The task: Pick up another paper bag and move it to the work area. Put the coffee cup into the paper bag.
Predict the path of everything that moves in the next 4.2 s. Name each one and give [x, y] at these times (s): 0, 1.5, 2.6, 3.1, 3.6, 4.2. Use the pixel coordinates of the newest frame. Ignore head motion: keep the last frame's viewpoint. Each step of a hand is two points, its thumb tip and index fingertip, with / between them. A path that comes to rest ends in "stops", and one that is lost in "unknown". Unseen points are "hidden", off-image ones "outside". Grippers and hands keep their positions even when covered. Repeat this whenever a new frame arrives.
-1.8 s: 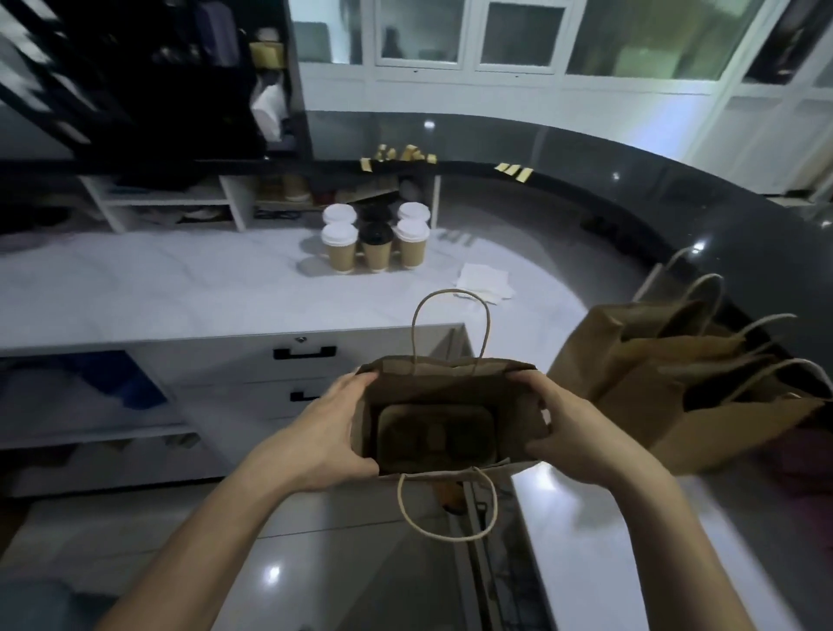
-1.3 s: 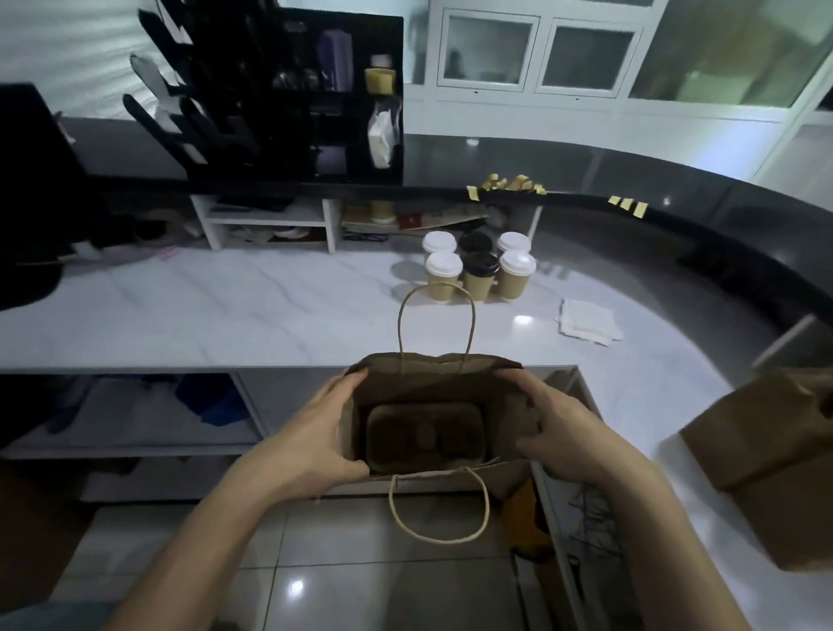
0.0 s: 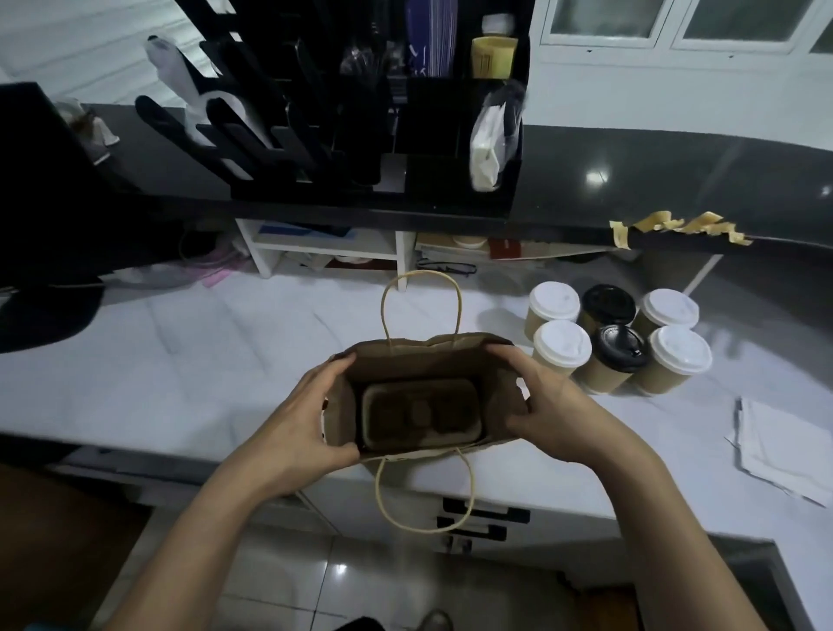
brown paper bag: [423, 401] [413, 288] [416, 294] [416, 292] [417, 288] [404, 293]
paper coffee cup with white lid: [558, 354] [558, 354] [553, 349] [550, 327] [515, 215] [415, 263]
left hand: [363, 444]/[353, 348] [383, 295]/[372, 237] [383, 302]/[375, 241] stops
right hand: [512, 412]/[486, 345] [475, 278]/[470, 245] [532, 351]/[570, 330] [524, 328]/[569, 310] [488, 228]/[527, 176] [407, 278]/[409, 224]

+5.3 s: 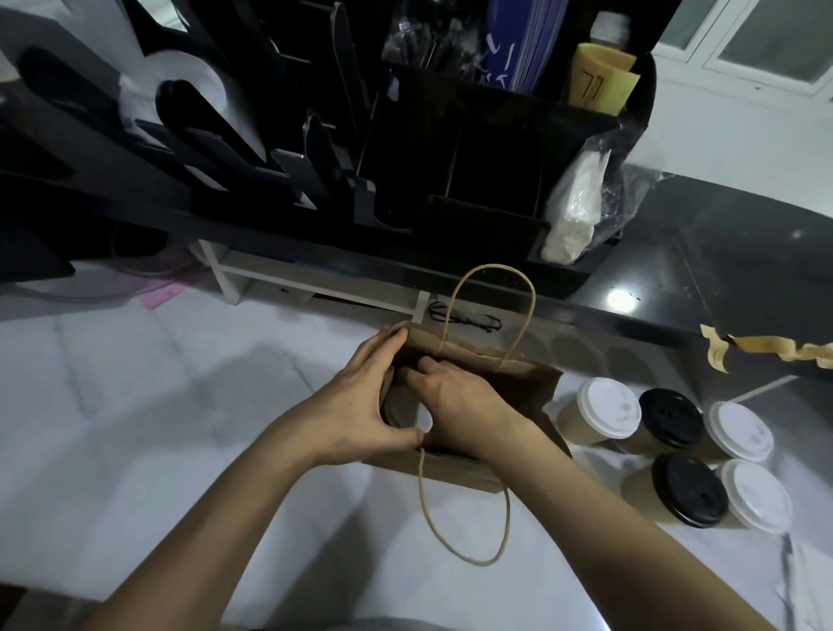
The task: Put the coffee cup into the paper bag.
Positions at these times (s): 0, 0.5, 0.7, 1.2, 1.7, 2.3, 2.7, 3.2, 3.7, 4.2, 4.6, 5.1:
brown paper bag: [462, 410] [464, 408] [459, 407] [467, 408] [473, 411] [478, 409] [479, 409] [476, 414] [459, 418] [464, 412] [467, 409] [470, 409]
paper coffee cup with white lid: [599, 411] [599, 411] [599, 411] [599, 411] [599, 411] [597, 409] [595, 404] [672, 360] [499, 391] [522, 407] [506, 401] [489, 409]
left hand: [424, 434]/[406, 323] [422, 431]/[403, 320] [425, 426]/[401, 318] [425, 422]/[406, 320] [423, 419]/[405, 319] [422, 423]/[409, 320] [423, 425]/[409, 320] [426, 422]/[408, 318] [439, 433]/[425, 320] [429, 427]/[410, 318] stops
right hand: [411, 425]/[394, 366] [410, 429]/[395, 366] [424, 406]/[415, 357] [498, 384]/[488, 367] [599, 389]/[599, 375] [578, 418]/[614, 371] [570, 417]/[608, 369] [633, 378]/[693, 308] [483, 415]/[503, 331] [501, 438]/[522, 364] [497, 425]/[500, 351] [491, 426]/[483, 362]

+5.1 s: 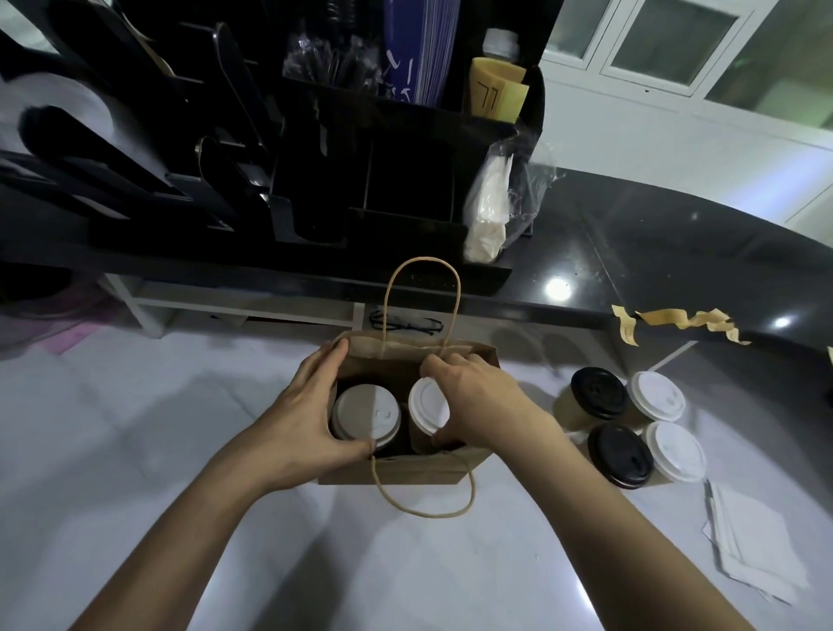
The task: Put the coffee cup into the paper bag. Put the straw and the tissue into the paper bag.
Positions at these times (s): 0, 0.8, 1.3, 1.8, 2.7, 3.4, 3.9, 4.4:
brown paper bag: [407, 414] [407, 412] [402, 411] [383, 411] [383, 422] stops
paper coffee cup with white lid: [431, 410] [429, 423] [427, 422] [415, 403] stops
left hand: [374, 442]/[344, 333] [376, 444]/[346, 333] [367, 438]/[334, 329] [343, 432]/[310, 329] [320, 293]/[340, 267] [356, 129]/[371, 106] [362, 83]/[369, 70] [350, 96]/[358, 84]
right hand: [436, 427]/[422, 365] [443, 407]/[427, 373] [429, 423]/[419, 377] [445, 383]/[446, 365] [427, 278]/[423, 282] [392, 126]/[393, 128] [368, 45]/[367, 37] [358, 55]/[363, 55]

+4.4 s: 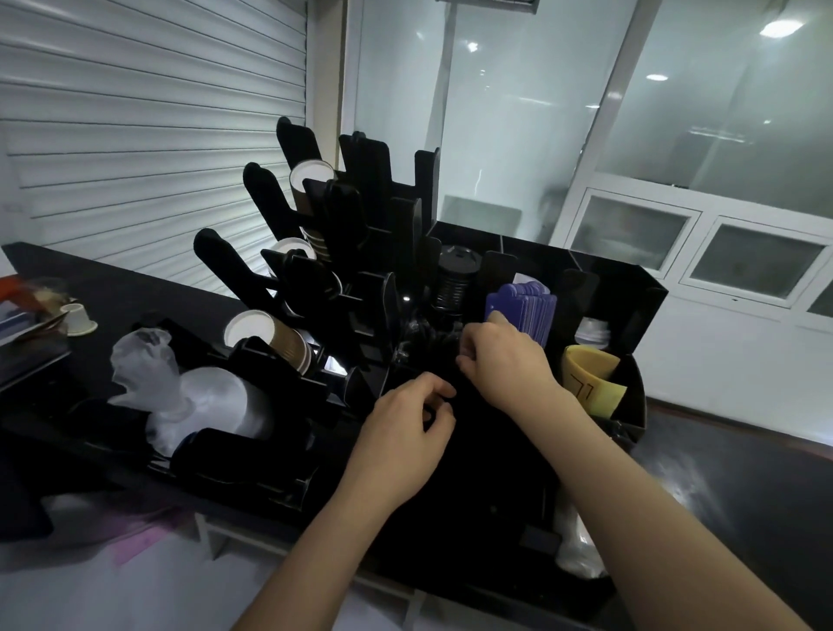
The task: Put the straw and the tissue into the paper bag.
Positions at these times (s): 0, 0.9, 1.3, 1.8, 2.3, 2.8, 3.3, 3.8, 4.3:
dark straw in clear wrapper: hidden [471, 323] [503, 334] [549, 472] outside outside outside outside hidden
left hand: [450, 405]/[458, 391] [459, 401]/[469, 385] [470, 387]/[474, 344] [513, 524]/[522, 495] outside outside outside outside outside
right hand: [460, 351]/[464, 348] [522, 285]/[513, 283] [572, 286]/[560, 284] [605, 430]/[597, 416] outside outside outside outside outside

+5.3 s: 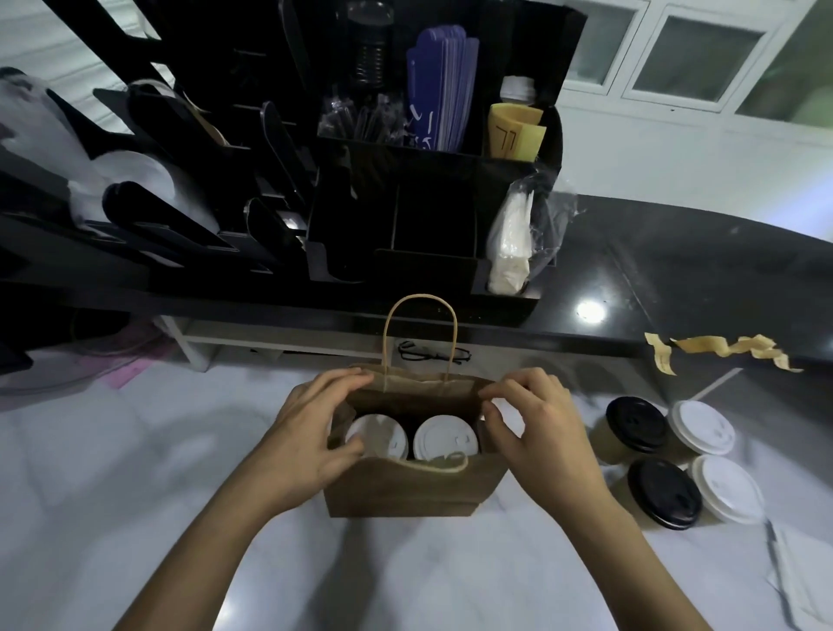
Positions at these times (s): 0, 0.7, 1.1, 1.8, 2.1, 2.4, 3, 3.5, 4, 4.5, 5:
white paper tissue: [807, 572] [807, 572] [807, 572] [807, 572] [807, 572] [807, 572] [817, 575] [818, 576] [816, 576] outside outside
left hand: [363, 433]/[375, 373] [456, 389]/[474, 385] [608, 463]/[623, 462] outside outside outside [823, 600]/outside [823, 596]/outside [813, 594]/outside [823, 597]/outside outside
right hand: [488, 410]/[486, 402] [532, 411]/[523, 398] [657, 480]/[647, 467] outside outside outside [832, 630]/outside outside [831, 624]/[825, 624] outside outside

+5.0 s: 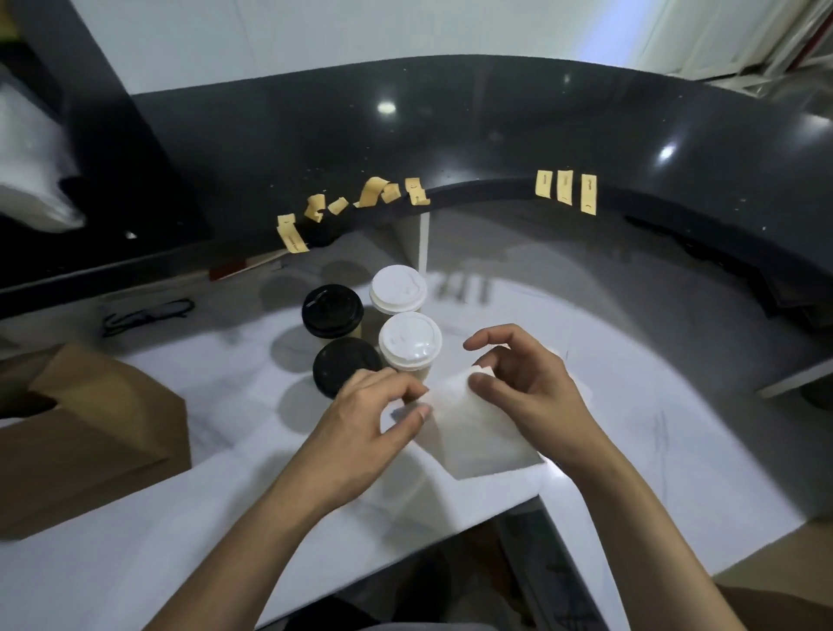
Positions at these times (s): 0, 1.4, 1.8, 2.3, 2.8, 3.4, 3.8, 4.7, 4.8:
brown paper bag: [85, 436] [85, 436] [85, 436] [176, 418] [173, 421] [177, 416] [171, 422] stops
white paper tissue: [475, 424] [58, 359] [29, 348] outside outside outside outside stops
left hand: [427, 411]/[431, 400] outside outside outside outside outside outside outside outside
right hand: [473, 376]/[470, 352] [99, 326]/[103, 338] [78, 315]/[73, 310] [9, 326]/[1, 325] outside outside outside outside/[30, 406] outside/[25, 407]

